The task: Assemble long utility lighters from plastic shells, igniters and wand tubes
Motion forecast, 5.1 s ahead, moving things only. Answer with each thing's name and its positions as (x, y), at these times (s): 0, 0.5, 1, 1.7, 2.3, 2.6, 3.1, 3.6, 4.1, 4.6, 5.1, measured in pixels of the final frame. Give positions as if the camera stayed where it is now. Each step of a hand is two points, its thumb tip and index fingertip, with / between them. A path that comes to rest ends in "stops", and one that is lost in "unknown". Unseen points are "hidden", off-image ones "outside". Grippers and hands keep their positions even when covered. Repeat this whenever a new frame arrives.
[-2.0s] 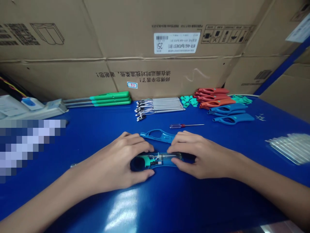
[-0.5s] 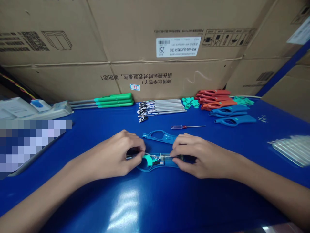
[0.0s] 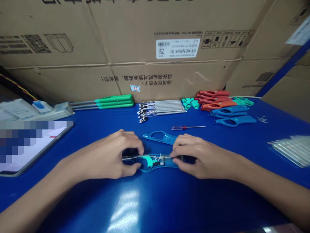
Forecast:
left hand: (138, 164)/(140, 160) (140, 169)/(142, 159) (144, 167)/(146, 158) (140, 164)/(142, 155) (130, 156)/(133, 158) (130, 156)/(133, 159) (129, 155)/(134, 159) (129, 155)/(134, 160) (131, 157)/(136, 157) (137, 161)/(144, 159) (146, 170)/(150, 158)

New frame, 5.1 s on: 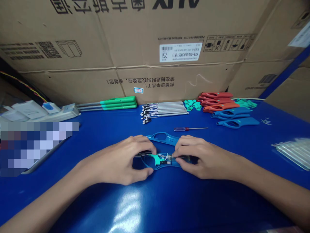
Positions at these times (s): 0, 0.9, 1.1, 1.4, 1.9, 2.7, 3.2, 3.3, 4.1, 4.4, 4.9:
blue lighter body with metal wand and green trigger: (161, 160) (162, 160) (162, 160) (162, 160) (162, 160) (162, 160) (162, 160) (162, 160) (162, 160) (164, 160) (167, 150)
blue plastic shell half: (167, 138) (167, 138) (167, 138) (167, 138) (167, 138) (167, 138) (167, 138) (167, 138) (167, 138) (168, 139) (173, 130)
left hand: (150, 170)/(154, 158) (150, 167)/(155, 157) (150, 167)/(156, 159) (150, 167)/(156, 158) (152, 167)/(155, 157) (151, 168)/(154, 156) (150, 168)/(154, 153) (150, 166)/(153, 152) (138, 160)/(144, 157) (142, 157)/(147, 156) (147, 149)/(149, 149)
right hand: (178, 159)/(174, 163) (179, 158)/(175, 163) (179, 159)/(174, 163) (179, 159)/(174, 163) (178, 158)/(174, 163) (179, 159)/(174, 164) (179, 158)/(174, 163) (179, 158)/(174, 163) (184, 149)/(177, 146) (184, 145)/(179, 142) (191, 133)/(184, 132)

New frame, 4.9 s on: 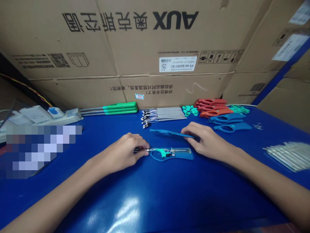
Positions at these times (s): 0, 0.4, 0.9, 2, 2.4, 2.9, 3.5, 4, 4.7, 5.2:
blue plastic shell half: (172, 134) (166, 142) (167, 148) (168, 152) (167, 152) (167, 153) (168, 153) (169, 152) (168, 149) (169, 152)
left hand: (147, 152)/(150, 152) (147, 150)/(146, 143) (147, 149)/(148, 149) (145, 151)/(147, 150) (146, 152)/(147, 152) (146, 153)/(147, 152) (147, 153)/(145, 155) (146, 155)/(144, 157) (151, 157)/(151, 151) (148, 156)/(152, 156)
right hand: (188, 137)/(182, 136) (187, 143)/(183, 145) (182, 147)/(177, 150) (181, 158)/(175, 151) (181, 158)/(175, 151) (181, 158)/(175, 151) (180, 160)/(178, 153) (180, 156)/(177, 153) (180, 152)/(173, 147) (181, 155)/(175, 149)

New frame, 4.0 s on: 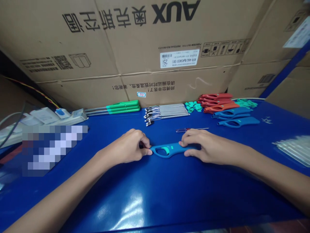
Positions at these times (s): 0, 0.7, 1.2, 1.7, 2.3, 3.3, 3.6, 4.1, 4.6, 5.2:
blue lighter body with metal wand and green trigger: (171, 151) (170, 148) (171, 150) (171, 151) (171, 150) (169, 142) (174, 149) stops
blue plastic shell half: (173, 149) (172, 146) (173, 148) (173, 149) (173, 148) (172, 141) (176, 150) stops
left hand: (150, 152)/(149, 154) (155, 154)/(155, 148) (152, 153)/(156, 153) (151, 153)/(155, 152) (157, 149)/(157, 149) (147, 135)/(156, 137) (152, 137)/(159, 140) stops
right hand: (184, 153)/(181, 149) (184, 148)/(177, 143) (185, 151)/(179, 145) (186, 151)/(179, 145) (185, 152)/(181, 148) (177, 156)/(168, 139) (181, 169)/(163, 143) (180, 161)/(165, 144) (178, 163)/(164, 145) (181, 162)/(166, 148)

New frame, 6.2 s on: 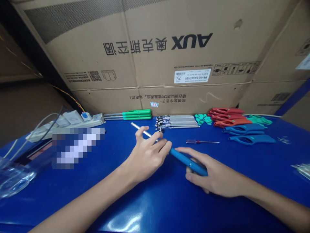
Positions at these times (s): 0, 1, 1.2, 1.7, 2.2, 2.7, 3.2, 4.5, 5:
blue lighter body with metal wand and green trigger: (184, 160) (178, 150) (181, 153) (189, 154) (192, 166) (193, 165) (193, 165) (191, 163) (191, 158)
blue plastic shell half: (187, 161) (181, 150) (184, 153) (191, 153) (196, 165) (197, 164) (196, 164) (193, 162) (193, 157)
small green plastic collar: hidden hidden hidden hidden hidden (201, 119) (184, 137) hidden (161, 152)
left hand: (166, 144)/(170, 147) (162, 144)/(165, 144) (161, 145)/(165, 147) (167, 149)/(165, 150) (171, 157)/(171, 159) (172, 160)/(174, 161) (172, 160)/(174, 159) (169, 166)/(169, 163) (167, 156)/(163, 155)
right hand: (187, 173)/(175, 150) (188, 156)/(185, 150) (188, 159)/(183, 148) (191, 152)/(189, 153) (212, 120)/(208, 119) (202, 124)/(201, 123) (187, 139)/(181, 136) (183, 164)/(177, 161) (186, 165)/(186, 156)

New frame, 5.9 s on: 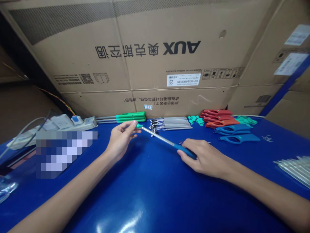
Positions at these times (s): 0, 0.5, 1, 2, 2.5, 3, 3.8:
blue lighter body with metal wand and green trigger: (185, 151) (186, 151) (196, 171) (194, 177) (192, 180) (192, 179) (189, 175)
blue plastic shell half: (187, 151) (188, 152) (201, 175) (198, 180) (196, 183) (196, 181) (192, 178)
small green plastic collar: (139, 126) (146, 129) (167, 147) (168, 154) (169, 157) (170, 157) (167, 150)
left hand: (141, 122)/(138, 125) (147, 128)/(145, 125) (167, 146)/(162, 132) (169, 157)/(165, 149) (174, 161)/(168, 154) (176, 163)/(169, 155) (171, 152)/(167, 147)
right hand: (179, 150)/(184, 155) (179, 151)/(186, 157) (175, 150)/(183, 164) (172, 157)/(181, 171) (174, 158)/(181, 175) (175, 157)/(180, 174) (168, 161)/(176, 167)

